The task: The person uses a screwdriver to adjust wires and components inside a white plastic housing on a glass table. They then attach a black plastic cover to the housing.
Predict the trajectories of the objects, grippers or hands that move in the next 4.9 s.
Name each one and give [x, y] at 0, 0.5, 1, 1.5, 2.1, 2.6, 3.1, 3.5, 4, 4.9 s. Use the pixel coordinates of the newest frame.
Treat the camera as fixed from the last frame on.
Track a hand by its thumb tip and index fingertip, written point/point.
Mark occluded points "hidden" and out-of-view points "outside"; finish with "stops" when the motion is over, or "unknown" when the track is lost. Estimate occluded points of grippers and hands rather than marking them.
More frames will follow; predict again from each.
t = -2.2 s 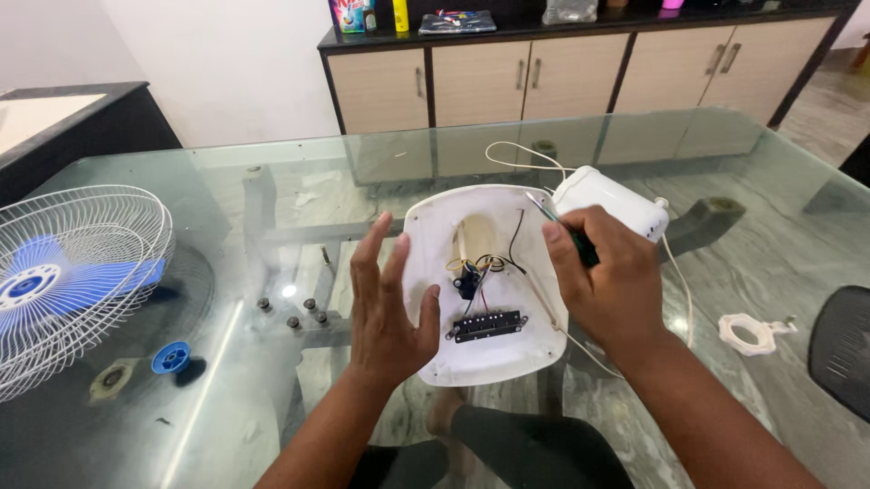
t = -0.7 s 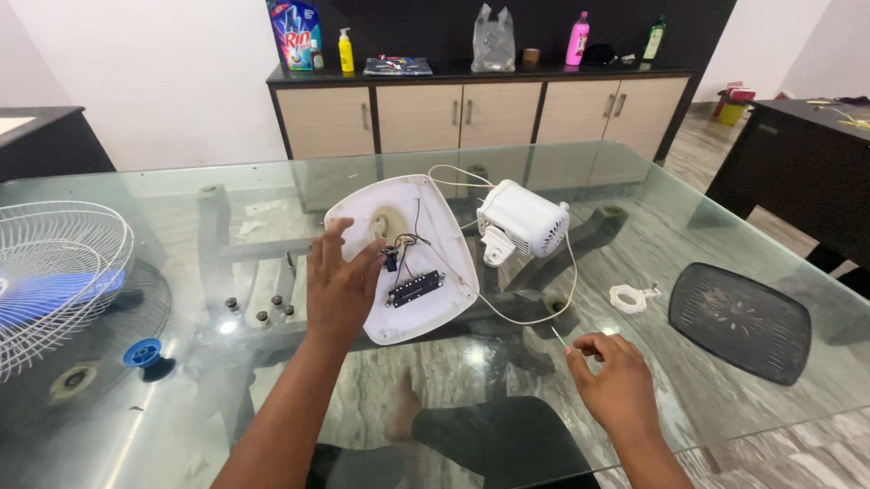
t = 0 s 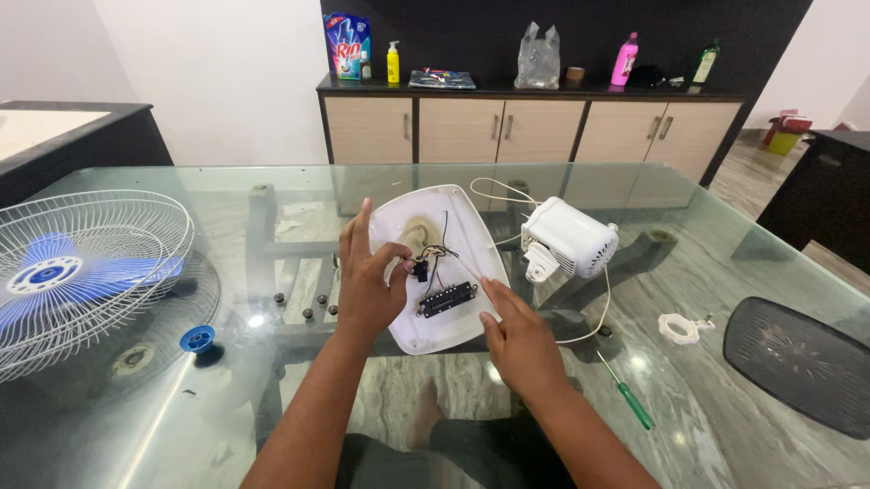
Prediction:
white plastic fan base housing: [438, 269] [442, 276] [455, 284] [451, 286] [460, 293] [476, 299] [475, 278] [474, 285] [454, 292] [430, 288]
white power cord: [578, 340] [471, 208] [465, 126] [479, 134] [471, 179] [456, 176] [468, 171] [487, 184] [485, 323] [494, 311]
left hand: [407, 263]/[405, 256] [410, 273]/[407, 261] [432, 269]/[393, 218] [425, 268]/[392, 223] [428, 284]/[399, 236] [449, 298]/[423, 280] [444, 292]/[418, 273] [421, 270]/[410, 280] [412, 263]/[390, 270] [370, 265]/[354, 230]
right hand: [484, 316]/[484, 282] [487, 206]/[476, 199] [413, 183]/[408, 179] [418, 195]/[412, 184] [408, 217]/[414, 213] [407, 241]/[409, 222] [549, 250]/[556, 241] [818, 416]/[829, 418] [811, 446]/[865, 444] [804, 389]/outside

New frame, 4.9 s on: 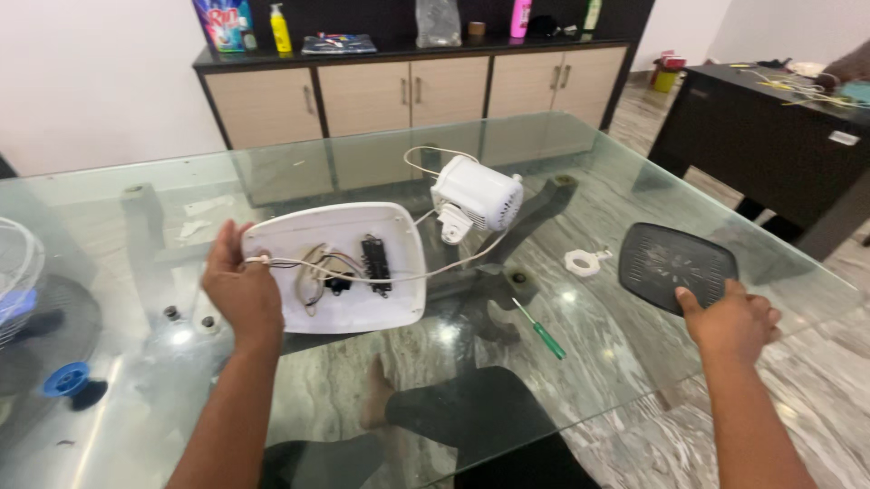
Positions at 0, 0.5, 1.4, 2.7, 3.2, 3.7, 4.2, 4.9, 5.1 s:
white plastic fan base housing: [336, 268] [332, 262] [332, 275] [325, 279] [337, 276] [345, 276] [354, 270] [344, 271] [345, 268]
black slotted plastic cover: [677, 269] [701, 272] [596, 323] [365, 447] stops
white power cord: [408, 278] [440, 302] [433, 313] [360, 307] [244, 154] [273, 176] [249, 227] [286, 230] [297, 231]
left hand: [263, 254]/[237, 219] [294, 267]/[300, 251] [292, 267]/[289, 263] [244, 259]/[226, 268] [245, 262]/[223, 260] [245, 270]/[231, 252] [247, 254]/[233, 256] [256, 251]/[261, 243] [255, 244]/[263, 245]
right hand: [677, 296]/[726, 286] [709, 314]/[764, 310] [562, 426]/[551, 401] [394, 311]/[394, 285] [276, 133]/[298, 126] [321, 182]/[340, 160] [324, 165]/[327, 153] [358, 140]/[364, 156] [364, 176]/[368, 184]

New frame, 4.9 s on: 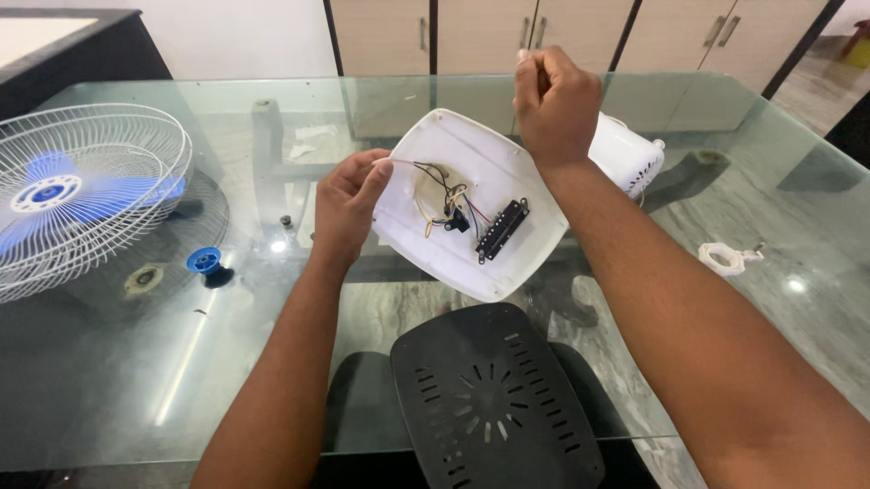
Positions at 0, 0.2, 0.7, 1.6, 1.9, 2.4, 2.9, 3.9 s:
white plastic fan base housing: [469, 204] [471, 201] [484, 204] [507, 171] [534, 147] [541, 141] [548, 144] [519, 138]
black slotted plastic cover: [489, 402] [489, 402] [522, 425] [593, 248] [542, 225] [543, 218] [537, 219] [518, 212]
left hand: [387, 167]/[392, 159] [388, 159]/[393, 161] [393, 160]/[402, 165] [419, 176]/[437, 190] [433, 191]/[453, 199] [457, 206]/[460, 197] [451, 198]/[454, 209] [438, 197]/[431, 172]
right hand: [521, 51]/[521, 73] [540, 93]/[538, 105] [559, 444]/[596, 385] [590, 325]/[581, 326] [513, 292]/[506, 289] [510, 269]/[497, 272] [604, 229]/[645, 218] [615, 203]/[602, 213]

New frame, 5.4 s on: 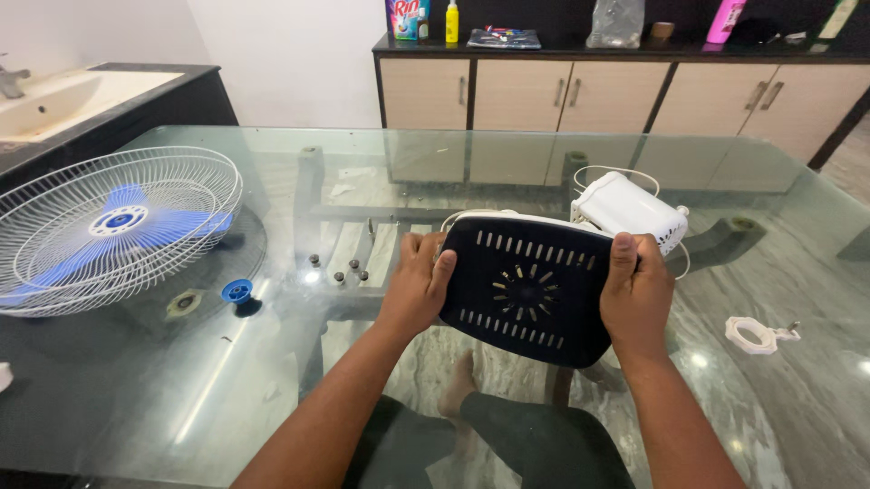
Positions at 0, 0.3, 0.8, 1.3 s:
white plastic fan base housing: [523, 221] [523, 232] [526, 231] [488, 201]
black slotted plastic cover: [525, 292] [522, 302] [520, 300] [515, 267]
left hand: [447, 250]/[446, 238] [441, 238]/[460, 223] [441, 232]/[459, 236] [422, 249]/[420, 254]
right hand: [623, 237]/[616, 260] [619, 240]/[608, 268] [616, 259]/[606, 269] [585, 258]/[581, 265]

